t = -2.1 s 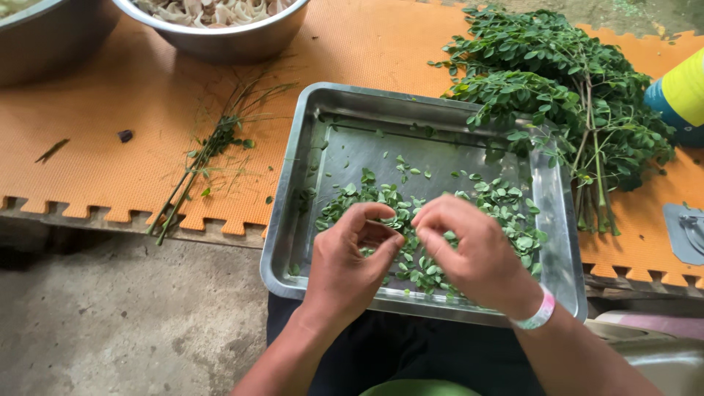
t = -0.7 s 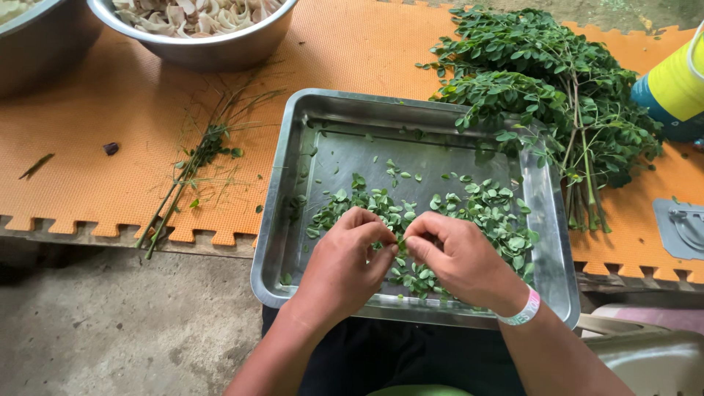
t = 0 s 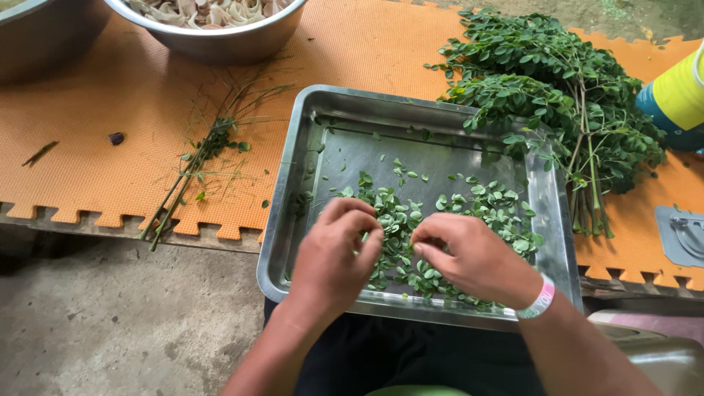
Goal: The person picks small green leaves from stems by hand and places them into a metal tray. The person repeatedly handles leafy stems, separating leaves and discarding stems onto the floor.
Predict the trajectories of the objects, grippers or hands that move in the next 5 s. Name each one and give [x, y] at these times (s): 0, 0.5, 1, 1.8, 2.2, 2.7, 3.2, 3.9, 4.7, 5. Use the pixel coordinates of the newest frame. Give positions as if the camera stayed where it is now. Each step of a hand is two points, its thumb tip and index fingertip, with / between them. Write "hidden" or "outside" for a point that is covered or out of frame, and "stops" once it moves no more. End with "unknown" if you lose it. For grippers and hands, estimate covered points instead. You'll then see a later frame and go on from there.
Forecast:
small green leafy sprig: hidden [398, 221] [406, 236] [399, 239] [399, 250] hidden hidden hidden hidden hidden
left hand: [380, 233]/[375, 229] [370, 242]/[364, 238] [403, 241]/[393, 213] [392, 241]/[384, 210] [393, 246]/[383, 211] [356, 237]/[354, 216] [368, 246]/[362, 204] [379, 247]/[364, 233] [368, 250]/[364, 249] [336, 255]/[338, 252]
right hand: [418, 250]/[417, 245] [405, 221]/[404, 215] [411, 241]/[414, 242] [419, 235]/[407, 219] [404, 249]/[403, 244] [398, 209]/[405, 211] [368, 184]/[368, 183] [392, 228]/[397, 226] [394, 218]/[399, 220] [347, 204]/[367, 209]

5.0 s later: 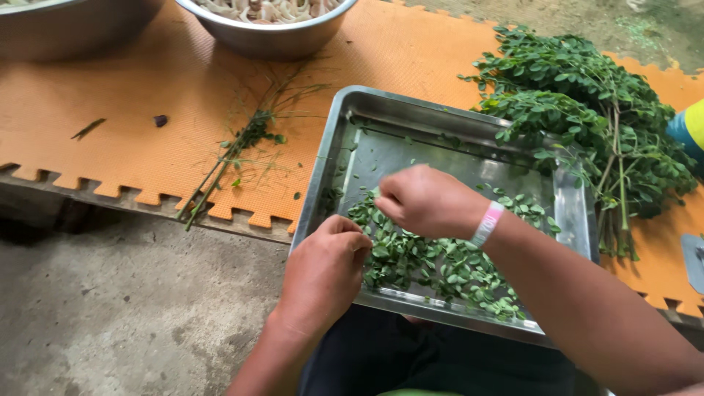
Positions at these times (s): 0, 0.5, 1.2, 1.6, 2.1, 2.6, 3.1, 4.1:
small green leafy sprig: hidden hidden [396, 229] [404, 241] [409, 240] hidden hidden hidden
left hand: [366, 250]/[369, 248] [366, 243]/[366, 216] [391, 242]/[380, 201] [398, 240]/[392, 197] [397, 240]/[387, 192] [380, 237]/[380, 206] [398, 257]/[395, 237] [416, 248]/[412, 233]
right hand: [379, 202]/[397, 209] [397, 219]/[402, 213] [404, 227]/[410, 224] [410, 243]/[415, 240] [421, 240]/[421, 236] [417, 198]/[428, 206] [395, 169]/[401, 157] [429, 245]/[431, 246]

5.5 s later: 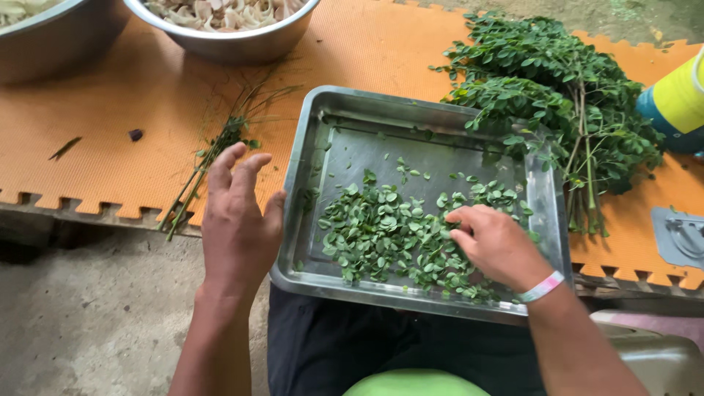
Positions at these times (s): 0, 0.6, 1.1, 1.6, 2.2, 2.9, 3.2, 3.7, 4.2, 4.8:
left hand: [284, 191]/[268, 161] [382, 261]/[383, 215] [361, 257]/[359, 229] [362, 271]/[362, 235] [378, 249]/[373, 248] [376, 254]/[359, 225] [404, 261]/[394, 206] [410, 254]/[408, 229] [477, 243]/[466, 214] [432, 236]/[416, 202]
right hand: [451, 232]/[450, 217] [441, 230]/[432, 210] [413, 241]/[411, 221] [386, 240]/[387, 231] [402, 233]/[405, 237] [347, 176]/[352, 171] [481, 200]/[478, 190] [486, 221]/[486, 215] [496, 232]/[498, 234] [440, 241]/[435, 236]

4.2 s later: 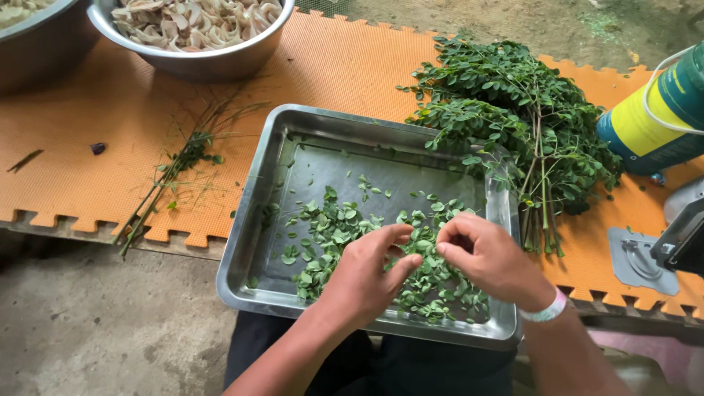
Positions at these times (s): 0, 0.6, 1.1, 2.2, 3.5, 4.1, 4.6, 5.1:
thin green stem with leaflets: hidden hidden hidden hidden [342, 257] [361, 260] [357, 254] [351, 246]
left hand: [417, 258]/[409, 229] [372, 251]/[359, 217] [339, 249]/[324, 213] [357, 282]/[354, 270] [344, 263]/[337, 242] [352, 262]/[351, 241] [351, 256]/[346, 253] [316, 239]/[313, 236]
right hand: [441, 248]/[445, 249] [383, 256]/[379, 251] [351, 249]/[352, 244] [344, 232]/[343, 232] [354, 266]/[354, 263] [371, 256]/[372, 253] [362, 258]/[367, 256] [370, 248]/[372, 246]

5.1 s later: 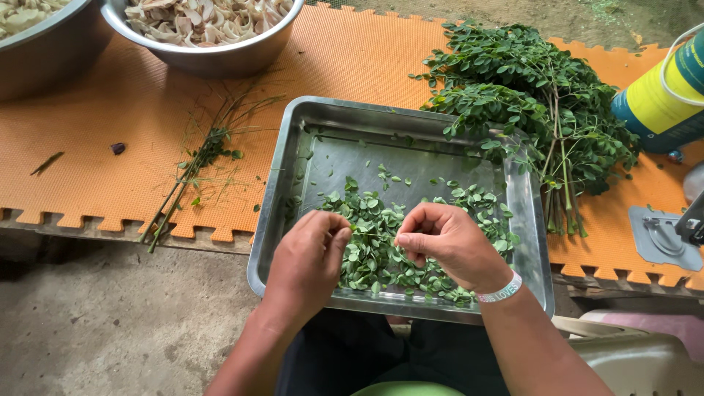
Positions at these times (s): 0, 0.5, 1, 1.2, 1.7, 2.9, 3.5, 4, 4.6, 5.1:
small green leafy sprig: hidden hidden hidden hidden hidden hidden hidden [378, 238] [403, 235] [416, 235]
left hand: [348, 231]/[343, 228] [366, 224]/[361, 220] [355, 260]/[350, 257] [350, 256]/[346, 255] [361, 254]/[357, 250] [380, 249]/[375, 238] [388, 253]/[385, 246] [373, 246]/[367, 242] [405, 255]/[396, 226] [390, 240]/[387, 228]
right hand: [399, 237]/[400, 236] [390, 227]/[386, 228] [372, 224]/[378, 221] [319, 177]/[318, 165] [371, 261]/[363, 248] [408, 209]/[415, 215] [312, 199]/[329, 194] [401, 211]/[405, 228] [410, 238]/[408, 244] [425, 234]/[422, 240]

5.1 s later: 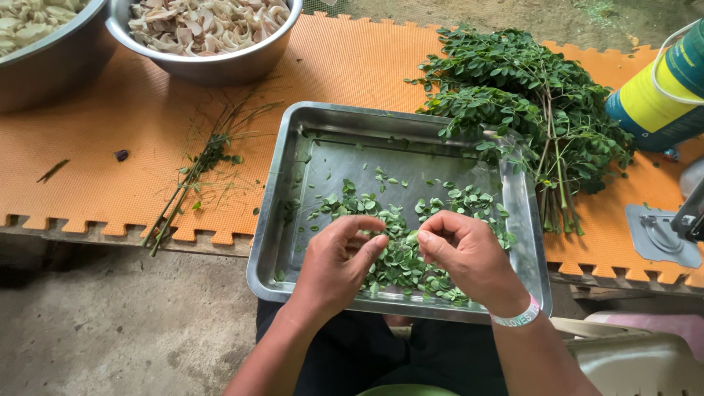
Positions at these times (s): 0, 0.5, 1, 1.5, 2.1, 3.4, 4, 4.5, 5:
small green leafy sprig: [411, 236] [423, 222] hidden hidden hidden hidden hidden hidden hidden
left hand: [385, 242]/[383, 230] [382, 229]/[378, 226] [273, 198]/[263, 187] [388, 247]/[390, 235] [359, 236]/[356, 236] [387, 244]/[386, 235] [369, 262]/[353, 250] [383, 264]/[375, 243] [399, 257]/[396, 250]
right hand: [420, 235]/[418, 241] [429, 225]/[431, 221] [421, 239]/[426, 239] [408, 252]/[414, 253] [417, 246]/[422, 243] [410, 253]/[408, 242] [381, 208]/[386, 211] [352, 187]/[356, 178] [426, 247]/[421, 239]

